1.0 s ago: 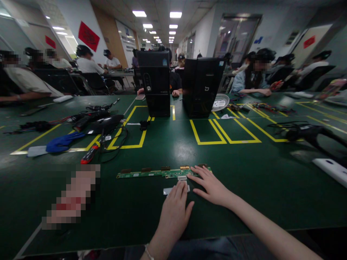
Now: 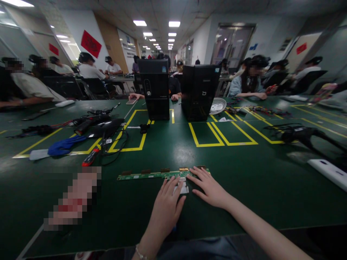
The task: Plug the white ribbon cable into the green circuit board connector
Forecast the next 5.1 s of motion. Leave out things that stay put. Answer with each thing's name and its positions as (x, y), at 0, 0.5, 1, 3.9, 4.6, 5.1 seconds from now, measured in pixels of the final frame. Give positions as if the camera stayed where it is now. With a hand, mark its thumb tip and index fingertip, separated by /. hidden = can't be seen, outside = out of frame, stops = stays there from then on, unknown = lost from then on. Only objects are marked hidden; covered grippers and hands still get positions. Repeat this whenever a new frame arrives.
white ribbon cable: (183, 190) (171, 201) (171, 200) (283, 179) (186, 196) (165, 201)
long green circuit board: (164, 174) (162, 173) (162, 173) (290, 164) stops
left hand: (182, 195)/(184, 182) (147, 198)/(150, 189) stops
right hand: (193, 191)/(186, 176) (189, 204)/(180, 188) (189, 204)/(180, 185) (289, 178)/(292, 175) (189, 204)/(185, 186) (167, 218)/(164, 193)

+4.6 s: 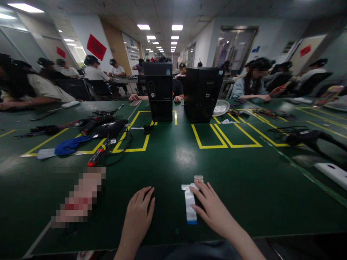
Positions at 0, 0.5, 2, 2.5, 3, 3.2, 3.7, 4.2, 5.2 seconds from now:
white ribbon cable: (190, 198) (169, 202) (168, 203) (168, 203) (168, 203) (168, 203) (168, 203) (168, 203) (165, 194)
long green circuit board: (298, 168) (298, 168) hidden hidden (264, 169) (236, 164) (177, 170) (168, 172) (168, 172)
left hand: (153, 198)/(155, 188) (153, 198)/(155, 188) (154, 198)/(154, 188) (153, 198)/(154, 188) (153, 198)/(154, 188) (154, 197)/(154, 188) (153, 197)/(155, 187) (153, 198)/(155, 188) (185, 199)/(185, 186)
right hand: (193, 206)/(189, 188) (172, 220)/(168, 194) unknown

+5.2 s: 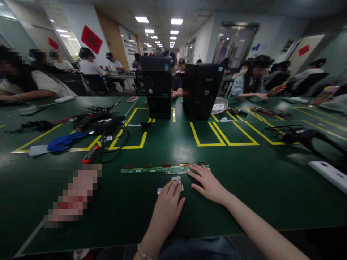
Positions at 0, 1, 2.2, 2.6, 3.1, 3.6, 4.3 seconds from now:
white ribbon cable: (162, 191) (166, 188) (167, 189) (166, 189) (166, 189) (184, 186) (170, 196)
left hand: (182, 196)/(182, 184) (188, 196)/(186, 182) (188, 197)/(187, 183) (189, 197)/(186, 183) (188, 198)/(186, 183) (186, 199)/(185, 182) (162, 190)/(164, 179)

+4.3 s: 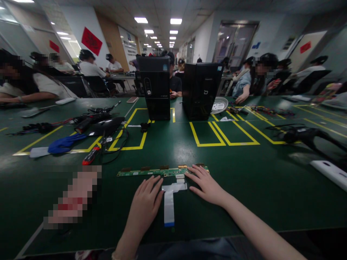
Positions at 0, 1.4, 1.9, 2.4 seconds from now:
white ribbon cable: (169, 197) (233, 172) (254, 167) (274, 163)
long green circuit board: (163, 172) (243, 164) (265, 162) (286, 161)
left hand: (162, 191)/(164, 179) (146, 198)/(147, 187) stops
right hand: (190, 188)/(184, 174) (247, 185)/(246, 174) unknown

